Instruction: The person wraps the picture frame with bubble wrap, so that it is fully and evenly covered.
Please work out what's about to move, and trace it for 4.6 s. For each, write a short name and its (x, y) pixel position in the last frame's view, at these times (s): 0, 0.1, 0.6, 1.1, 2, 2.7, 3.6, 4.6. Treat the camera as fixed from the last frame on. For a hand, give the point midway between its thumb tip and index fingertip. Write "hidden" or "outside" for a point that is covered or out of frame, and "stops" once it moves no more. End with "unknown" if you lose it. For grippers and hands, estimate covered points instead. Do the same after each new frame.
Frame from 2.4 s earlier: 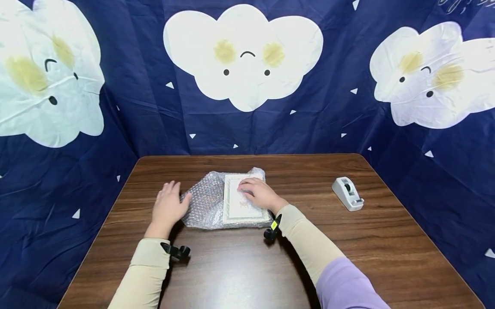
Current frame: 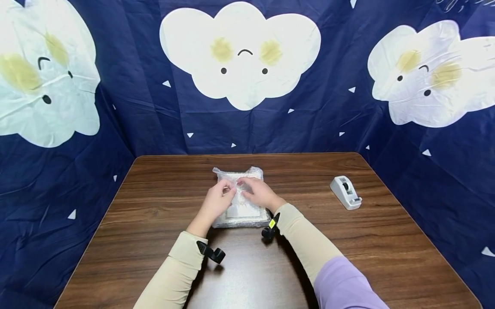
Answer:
left hand: (228, 191) (231, 193) (239, 201) (236, 202) (235, 198) (235, 197) unknown
right hand: (232, 188) (233, 187) (235, 186) (238, 188) (239, 185) (296, 176) (350, 197) (352, 198)

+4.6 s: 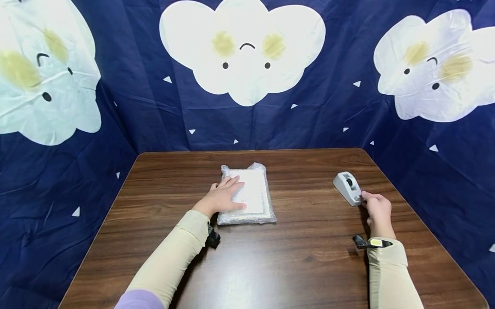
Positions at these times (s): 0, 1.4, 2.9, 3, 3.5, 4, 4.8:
strip of clear tape: (361, 196) (369, 204) (263, 185) (262, 186) (259, 187) (260, 190) (262, 196)
right hand: (357, 194) (368, 211) (260, 191) (259, 191) (258, 193) (260, 194) (262, 197)

